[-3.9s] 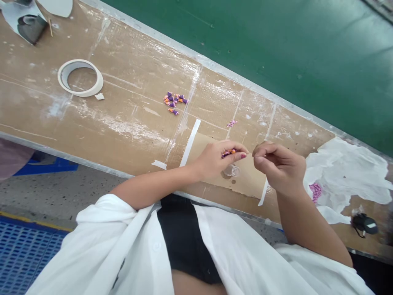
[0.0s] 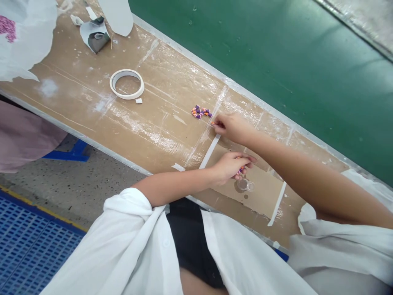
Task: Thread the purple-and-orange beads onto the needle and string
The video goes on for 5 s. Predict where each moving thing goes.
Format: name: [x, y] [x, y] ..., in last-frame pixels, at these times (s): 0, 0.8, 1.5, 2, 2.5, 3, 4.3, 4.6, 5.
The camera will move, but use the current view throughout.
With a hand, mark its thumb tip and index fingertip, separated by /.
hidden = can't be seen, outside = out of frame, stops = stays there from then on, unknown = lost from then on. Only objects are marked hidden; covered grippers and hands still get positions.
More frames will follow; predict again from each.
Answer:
bunch of purple-and-orange beads: [241, 171] [236, 155] [237, 157] [237, 156] [238, 158] [243, 158] [251, 164] [250, 163] [247, 161]
left hand: [251, 160]/[254, 163] [252, 148]/[245, 152] [251, 150]/[246, 152] [257, 152]/[249, 151] [259, 154]/[251, 155] [273, 161]/[259, 162] [279, 174]/[265, 173] [277, 174]/[265, 173] [269, 168]/[265, 165]
right hand: [214, 126]/[217, 128] [252, 148]/[252, 149] [257, 146]/[255, 147] [252, 146]/[252, 149] [261, 145]/[263, 149] [264, 159]/[261, 161] [270, 171]/[271, 173] [269, 170]/[272, 175] [273, 177]/[278, 182]

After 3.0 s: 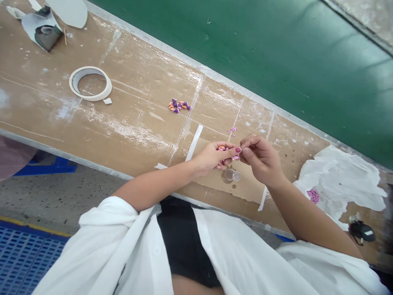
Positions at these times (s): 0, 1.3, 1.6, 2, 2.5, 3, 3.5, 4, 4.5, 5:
bunch of purple-and-orange beads: [223, 150] [231, 155] [230, 154] [228, 152] [226, 153] [229, 154] [229, 153] [232, 155] [236, 107] [242, 54]
left hand: [250, 150]/[240, 152] [256, 162]/[245, 162] [255, 162]/[246, 162] [249, 156]/[247, 154] [250, 154]/[241, 152] [253, 155]/[239, 156] [255, 158]/[240, 159] [254, 162]/[240, 161] [228, 92]/[233, 98] [255, 23]/[246, 42]
right hand: [243, 149]/[242, 151] [250, 160]/[249, 162] [249, 159]/[251, 164] [254, 165]/[258, 170] [242, 176]/[243, 182] [252, 161]/[253, 167] [247, 163]/[247, 168] [246, 165]/[247, 169] [280, 163]/[278, 165] [295, 168]/[288, 170]

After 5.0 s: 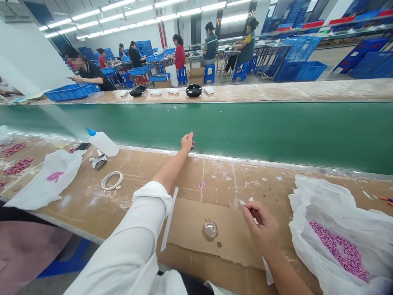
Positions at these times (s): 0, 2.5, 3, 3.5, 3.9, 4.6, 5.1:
bunch of purple-and-orange beads: [192, 143] hidden hidden [203, 172] stops
small bunch of purple-and-orange beads: hidden hidden hidden hidden hidden [205, 224] [202, 209]

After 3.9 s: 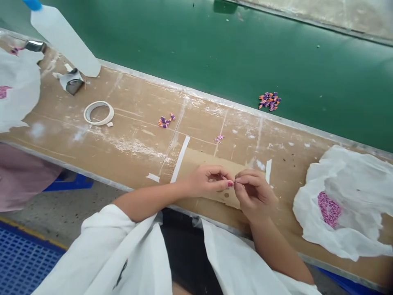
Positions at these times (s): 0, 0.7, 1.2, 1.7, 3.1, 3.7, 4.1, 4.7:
small bunch of purple-and-orange beads: hidden [226, 181] [224, 166] [222, 163] [225, 177] hidden hidden [201, 151]
left hand: [237, 185]/[231, 185] [230, 183]/[227, 186] [229, 168]/[225, 167] [229, 165]/[222, 165] [228, 175]/[224, 176] [208, 147]/[204, 157] [207, 146]/[203, 155] [211, 148]/[211, 147]
right hand: [233, 180]/[233, 182] [231, 182]/[233, 186] [233, 181]/[235, 186] [229, 182]/[230, 187] [236, 165]/[236, 165] [177, 119]/[179, 121] [172, 118]/[170, 119] [211, 150]/[210, 153]

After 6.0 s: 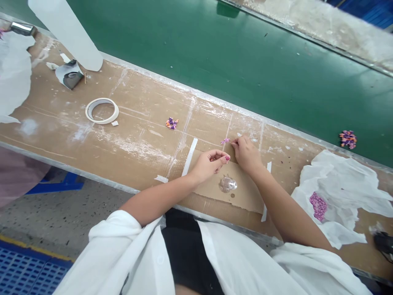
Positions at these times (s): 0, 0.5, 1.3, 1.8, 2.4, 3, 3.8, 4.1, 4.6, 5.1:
small bunch of purple-and-orange beads: [225, 158] [227, 157] [230, 165] [231, 168] [233, 167] [237, 172] [237, 174] [222, 169] hidden hidden
left hand: [235, 157]/[228, 159] [234, 156]/[228, 160] [244, 166]/[234, 171] [246, 171]/[240, 174] [241, 166]/[234, 163] [245, 169]/[235, 171] [248, 174]/[238, 170] [229, 161]/[230, 161] [233, 159]/[225, 166] [239, 160]/[228, 169]
right hand: [234, 144]/[234, 146] [235, 151]/[235, 154] [241, 168]/[239, 170] [246, 174]/[249, 179] [241, 185]/[243, 189] [241, 174]/[243, 178] [242, 179]/[245, 182] [222, 139]/[223, 140] [181, 123]/[182, 124] [234, 163]/[229, 165]

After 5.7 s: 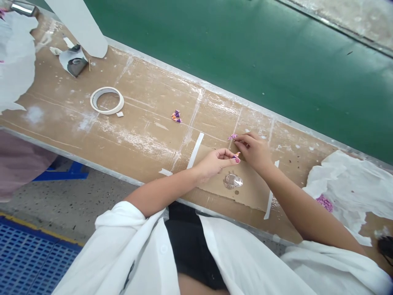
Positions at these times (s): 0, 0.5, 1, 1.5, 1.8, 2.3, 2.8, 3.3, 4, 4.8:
small bunch of purple-and-orange beads: [235, 157] [233, 152] [238, 160] [236, 160] [233, 162] [236, 155] [237, 159] [241, 164] [241, 169] [231, 173]
left hand: [246, 161]/[232, 160] [242, 153]/[231, 158] [254, 161]/[241, 167] [254, 167]/[244, 167] [255, 170]/[244, 169] [245, 151]/[239, 158] [246, 153]/[236, 162] [248, 160]/[240, 169] [250, 164]/[240, 169] [247, 164]/[244, 166]
right hand: [237, 142]/[235, 142] [239, 149]/[239, 150] [246, 165]/[246, 165] [247, 169]/[249, 167] [249, 168]/[252, 172] [250, 177]/[252, 181] [242, 181]/[246, 186] [248, 169]/[249, 174] [246, 170]/[247, 175] [232, 133]/[232, 133]

